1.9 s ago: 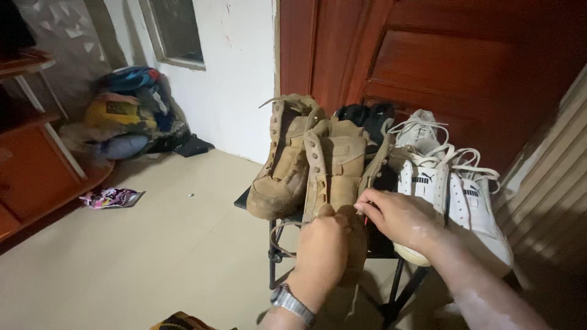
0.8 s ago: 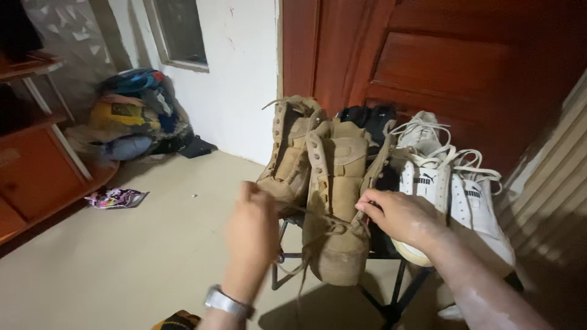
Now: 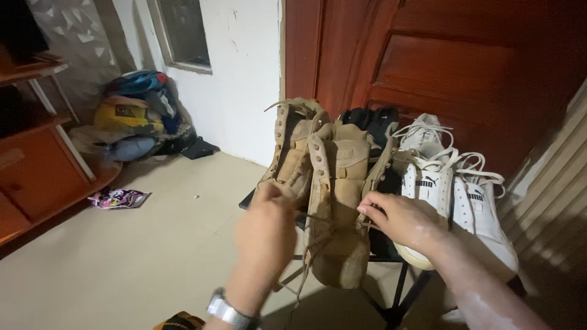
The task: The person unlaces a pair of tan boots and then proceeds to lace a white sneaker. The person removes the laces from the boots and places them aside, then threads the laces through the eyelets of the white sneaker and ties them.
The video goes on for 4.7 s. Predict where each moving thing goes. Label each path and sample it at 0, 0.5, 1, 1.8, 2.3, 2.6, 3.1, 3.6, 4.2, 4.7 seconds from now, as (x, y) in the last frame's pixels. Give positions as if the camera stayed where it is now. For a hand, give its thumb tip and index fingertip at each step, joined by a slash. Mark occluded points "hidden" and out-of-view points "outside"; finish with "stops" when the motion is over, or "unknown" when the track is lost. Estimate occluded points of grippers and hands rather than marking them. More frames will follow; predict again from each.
tan boot: (341, 206) (342, 190) (343, 204) (358, 192) (359, 200) (362, 197) (361, 195) (354, 197) stops
tan bootlace: (307, 234) (342, 209) (325, 228) (368, 231) (377, 224) (423, 189) (404, 252) (424, 184) (422, 266) (449, 183)
left hand: (286, 210)/(292, 212) (345, 230)/(348, 226) (311, 226)/(307, 224) (393, 272)/(374, 207) (369, 220)/(368, 222) (379, 230)/(373, 221) (384, 245)/(377, 225) (383, 246)/(372, 222) stops
right hand: (363, 211)/(368, 212) (362, 211)/(368, 209) (357, 208)/(362, 207) (374, 232)/(384, 235) (383, 227)/(385, 217) (462, 157)/(463, 156) (392, 237)/(398, 234) (484, 128)/(467, 136) (407, 229)/(415, 224) (482, 170)/(482, 165)

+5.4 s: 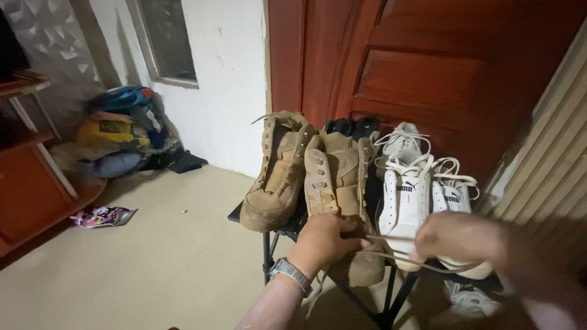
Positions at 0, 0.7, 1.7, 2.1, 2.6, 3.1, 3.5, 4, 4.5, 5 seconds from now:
tan boot: (339, 204) (341, 203) (370, 238) stops
tan bootlace: (404, 249) (413, 241) (427, 189) (427, 162) (394, 187) (374, 160) (388, 154) (389, 173) (367, 153) (373, 151)
left hand: (363, 246)/(355, 227) (366, 247)/(356, 226) (406, 214)/(376, 169) (402, 188)/(407, 208) (409, 86)/(419, 114) (335, 120)/(345, 122) (367, 131)/(374, 127) (388, 111)/(392, 132) (320, 119)/(324, 140) (332, 104)/(356, 105)
right hand: (416, 249)/(418, 250) (445, 247)/(458, 251) (453, 183)/(455, 190) (418, 111)/(415, 138) (434, 97)/(395, 135) (425, 178)/(426, 199) (409, 120)/(412, 132) (410, 132)/(407, 137) (454, 137)/(439, 138) (385, 154)/(369, 164)

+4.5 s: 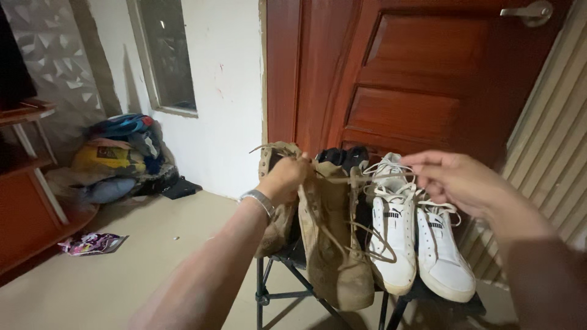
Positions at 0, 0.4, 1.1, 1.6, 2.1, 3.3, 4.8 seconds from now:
tan bootlace: (349, 182) (352, 180) (347, 202) (356, 217) (368, 222) (373, 156) (364, 96)
left hand: (309, 152)/(312, 169) (319, 140)/(338, 141) (301, 153)/(320, 155) (345, 158)/(322, 189) (379, 179)/(379, 191) (383, 119)/(365, 148) (347, 140)/(335, 152)
right hand: (417, 169)/(407, 170) (360, 181)/(348, 190) (372, 225)/(375, 236) (378, 209)/(375, 222) (383, 176)/(376, 184) (401, 136)/(397, 142) (438, 16)/(423, 19)

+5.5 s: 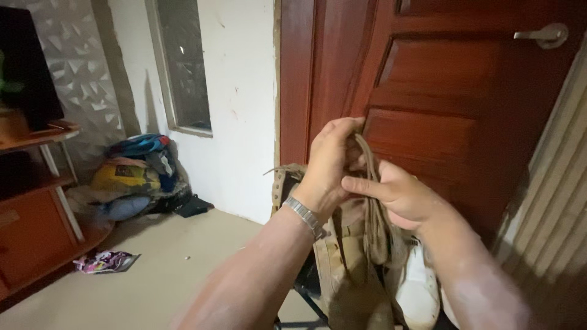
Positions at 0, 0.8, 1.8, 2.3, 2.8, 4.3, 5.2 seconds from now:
tan boot: (286, 188) (286, 188) (286, 188) (293, 207) (278, 217) (254, 222) (282, 200)
tan boot: (350, 266) (347, 242) (347, 236) (347, 251) (336, 244) (305, 226) (333, 218)
tan bootlace: (371, 188) (351, 172) (343, 184) hidden hidden hidden hidden
left hand: (353, 121)/(357, 122) (358, 216)/(344, 195) (340, 197)/(325, 181) (312, 239)/(271, 197) (292, 235)/(258, 202) (291, 192)/(280, 176) (314, 205)/(288, 177)
right hand: (350, 179)/(341, 164) (365, 165)/(358, 163) (341, 172)/(338, 167) (349, 211)/(383, 203) (365, 205)/(391, 202) (327, 161)/(333, 152) (308, 178)/(298, 182)

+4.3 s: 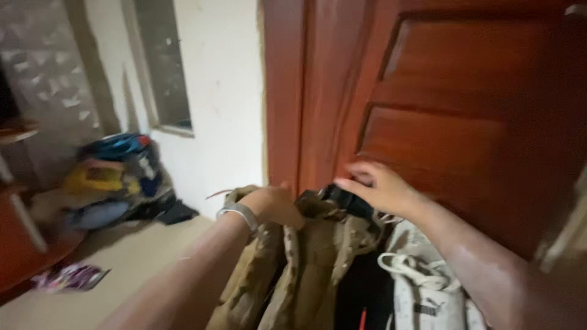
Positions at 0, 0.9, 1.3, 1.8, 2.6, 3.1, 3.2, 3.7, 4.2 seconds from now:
tan boot: (252, 261) (288, 233) (314, 183) (511, 107) outside (487, 148) (463, 169) (433, 198) (415, 200)
tan boot: (316, 266) (349, 244) (377, 228) (480, 159) outside (518, 202) (498, 215) (489, 217) (463, 214)
white and gray mesh sneaker: (405, 234) (405, 234) (405, 234) (405, 234) (447, 192) (405, 160) (394, 163) (371, 186) (366, 202)
white shoelace: (461, 230) (461, 230) (461, 230) (461, 230) (487, 167) (462, 133) (446, 135) (409, 153) (397, 169)
left hand: (299, 224)/(285, 200) (328, 245)/(296, 206) (380, 187)/(360, 138) (420, 166)/(411, 157) (455, 186)/(437, 159) (411, 138)/(392, 121) (400, 141)/(383, 129) (384, 159)/(376, 167) (381, 180)/(377, 181)
right hand: (345, 187)/(352, 172) (320, 206)/(309, 209) (383, 161)/(375, 145) (566, 129)/(577, 108) outside (544, 146)/(541, 134) (511, 156)/(503, 146) (476, 171)/(478, 170) (445, 172)/(438, 165)

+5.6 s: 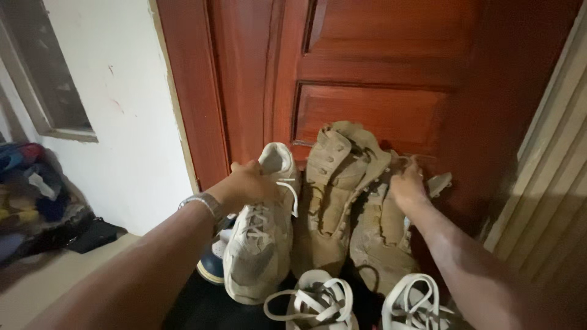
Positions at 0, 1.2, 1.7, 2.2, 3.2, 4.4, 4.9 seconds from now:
tan boot: (387, 229) outside stops
white and gray mesh sneaker: (261, 227) outside outside outside outside outside outside
white shoelace: (271, 202) outside outside outside outside outside outside
left hand: (284, 195)/(261, 172) outside/(227, 323) outside outside outside outside outside
right hand: (396, 172)/(415, 151) outside outside outside outside/(273, 324) outside outside

